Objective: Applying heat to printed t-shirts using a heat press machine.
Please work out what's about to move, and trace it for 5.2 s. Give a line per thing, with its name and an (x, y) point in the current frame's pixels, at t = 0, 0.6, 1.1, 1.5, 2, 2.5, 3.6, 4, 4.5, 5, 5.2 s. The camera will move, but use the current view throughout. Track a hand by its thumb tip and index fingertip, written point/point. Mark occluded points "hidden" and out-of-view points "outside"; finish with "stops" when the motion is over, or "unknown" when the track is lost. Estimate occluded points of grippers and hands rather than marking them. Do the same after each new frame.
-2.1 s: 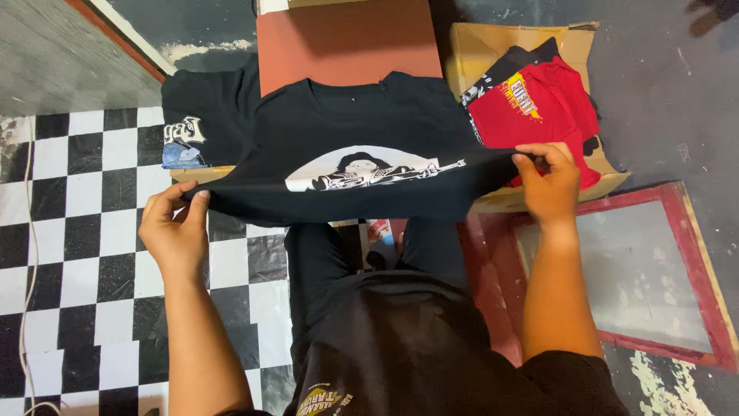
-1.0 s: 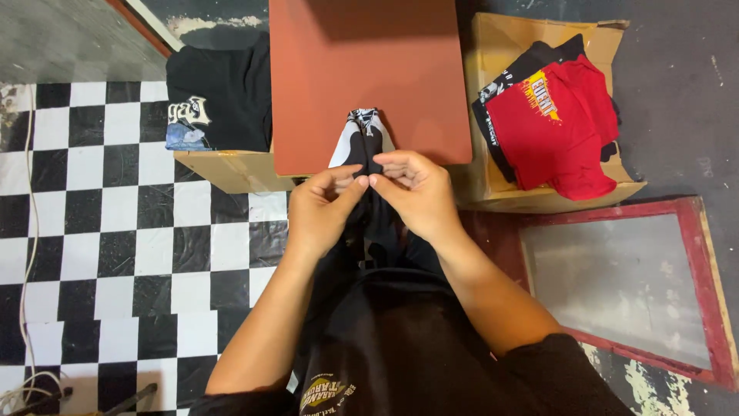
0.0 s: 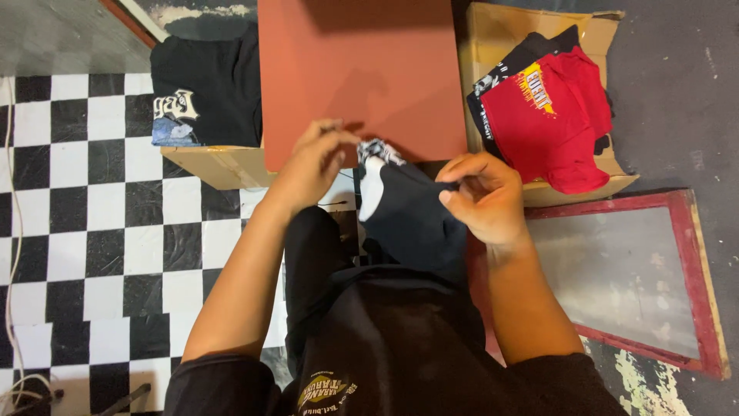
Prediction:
black t-shirt with round white print: (406, 208) (374, 206) (266, 191) (199, 232) (133, 84) (197, 90) stops
red printed t-shirt: (548, 118) (548, 118) (548, 118) (548, 118) (548, 118) (548, 118) (548, 118) (548, 118) (548, 118) (557, 112) (562, 110)
left hand: (338, 156)/(354, 138) (302, 203)/(296, 191) (158, 221)/(137, 217) (80, 253)/(55, 235) outside (143, 166)/(115, 135) (396, 136)/(392, 123) (419, 134)/(415, 118) (412, 136)/(408, 126) (414, 150)/(416, 141) (422, 157)/(423, 148)
right hand: (442, 196)/(450, 180) (436, 183)/(442, 168) (332, 142)/(320, 136) (274, 194)/(264, 187) (206, 53)/(194, 47) (231, 144)/(217, 134) (454, 129)/(455, 118) (464, 118)/(477, 102) (470, 110)/(480, 96) (519, 110)/(524, 101) (538, 112)/(542, 103)

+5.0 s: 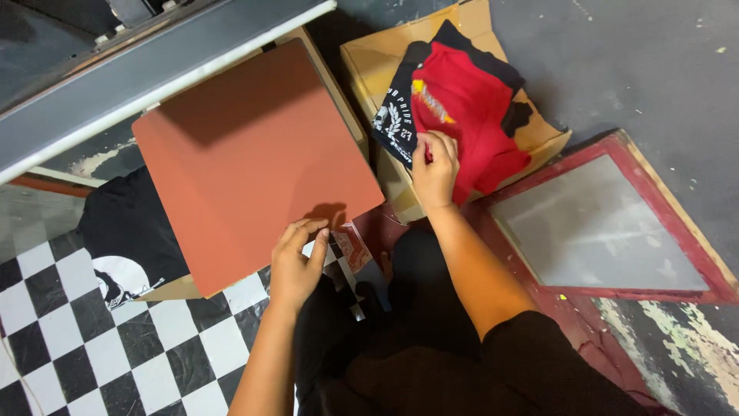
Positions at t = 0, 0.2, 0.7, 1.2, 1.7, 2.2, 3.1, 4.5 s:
red printed t-shirt: (468, 119) (468, 118) (357, 198) (328, 243) (302, 253) (311, 262) (299, 313) (302, 282)
left hand: (326, 232)/(325, 222) (334, 237)/(334, 226) (361, 253)/(352, 217) (292, 288)/(295, 275) (238, 289)/(245, 277) (237, 302)/(232, 280) (254, 298)/(246, 295) (248, 314)/(243, 305)
right hand: (421, 142)/(421, 134) (435, 143)/(434, 135) (365, 223)/(358, 201) (300, 277)/(289, 257) (295, 292)/(284, 264) (344, 245)/(338, 224) (292, 291)/(285, 284) (333, 267)/(330, 221)

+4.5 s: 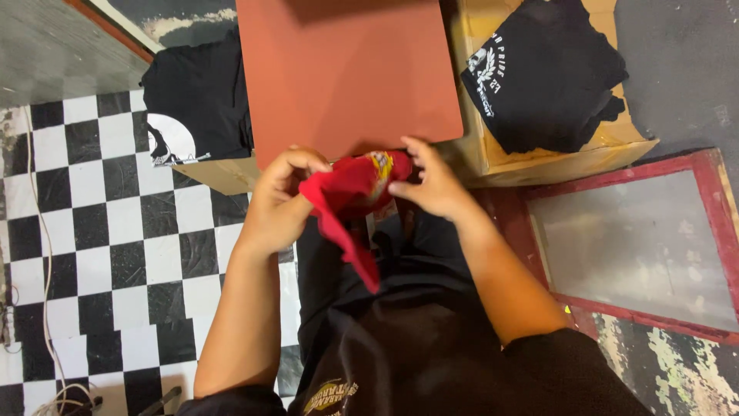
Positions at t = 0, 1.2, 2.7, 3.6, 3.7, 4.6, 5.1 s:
red printed t-shirt: (356, 194) (393, 199) (402, 214) (389, 184) (385, 182) (372, 167) (361, 185)
left hand: (326, 183)/(325, 172) (371, 211)/(357, 202) (389, 219)/(399, 197) (346, 210)/(327, 175) (329, 199)/(311, 169) (280, 166)/(257, 165) (231, 202)/(222, 196)
right hand: (394, 186)/(405, 139) (422, 184)/(408, 179) (422, 198)/(397, 179) (481, 141)/(458, 136) (476, 140)/(457, 137) (497, 111)/(505, 116) (514, 183)/(509, 169)

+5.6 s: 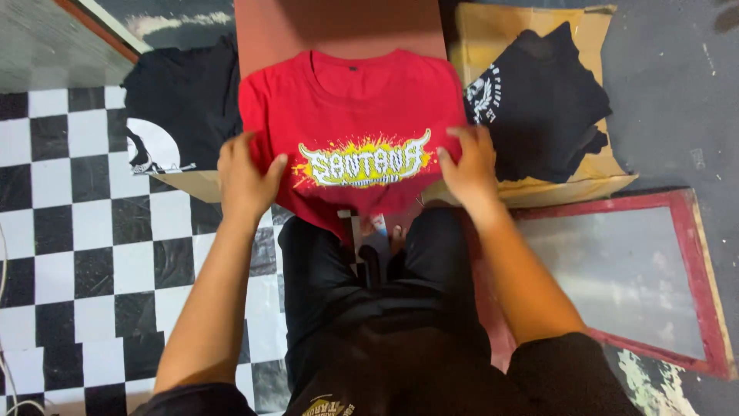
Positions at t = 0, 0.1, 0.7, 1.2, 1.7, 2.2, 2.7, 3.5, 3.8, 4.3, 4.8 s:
red printed t-shirt: (356, 133) (357, 134) (362, 138) (362, 137) (359, 137) (360, 142) (362, 147) (346, 96) (351, 91) (354, 96) (360, 107)
left hand: (284, 160)/(250, 131) (289, 181)/(248, 159) (272, 191)/(243, 175) (276, 201)/(276, 213) (258, 200)/(265, 196) (248, 197)/(251, 192) (246, 191)/(246, 186) (163, 55)/(152, 32) (243, 126)/(220, 122) (256, 170)/(248, 174) (259, 178)/(255, 186)
right hand: (441, 151)/(451, 131) (445, 167)/(462, 148) (446, 184)/(459, 178) (448, 179)/(450, 181) (446, 170)/(447, 169) (462, 179)/(467, 177) (472, 168)/(469, 156) (502, 23)/outside (452, 110)/(459, 102) (471, 138)/(478, 139) (485, 153)/(496, 154)

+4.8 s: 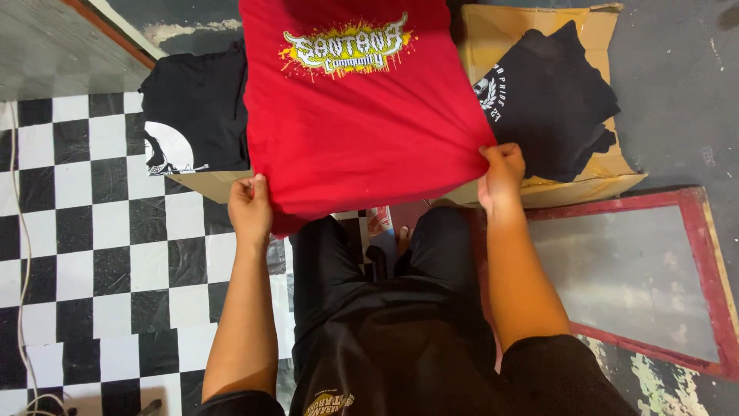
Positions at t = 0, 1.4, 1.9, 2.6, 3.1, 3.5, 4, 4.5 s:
red printed t-shirt: (360, 104) (362, 114) (362, 114) (359, 95) (360, 89) (360, 78) (368, 59) (368, 59)
left hand: (261, 175)/(258, 183) (247, 185)/(254, 187) (245, 186)/(254, 190) (294, 188)/(259, 163) (291, 177)/(263, 154) (295, 172)/(264, 150) (297, 174)/(264, 140) (320, 176)/(309, 137)
right hand: (485, 149)/(496, 150) (474, 163)/(478, 163) (473, 172)/(472, 168) (442, 173)/(462, 140) (447, 162)/(465, 135) (449, 154)/(470, 130) (443, 160)/(459, 123) (435, 159)/(440, 116)

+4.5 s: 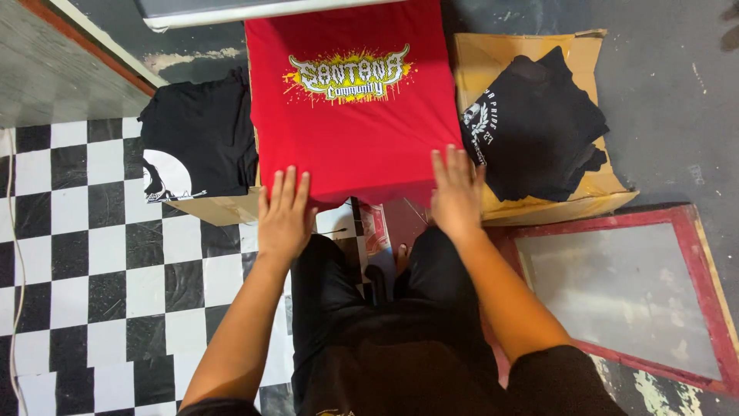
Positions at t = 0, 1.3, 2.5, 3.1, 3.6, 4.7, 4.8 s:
black heat press lid with handle: (248, 8) (248, 8) outside outside outside (369, 104) (369, 103)
left hand: (318, 211)/(306, 173) (358, 181)/(346, 129) unknown
right hand: (432, 192)/(435, 150) (399, 170)/(388, 124) unknown

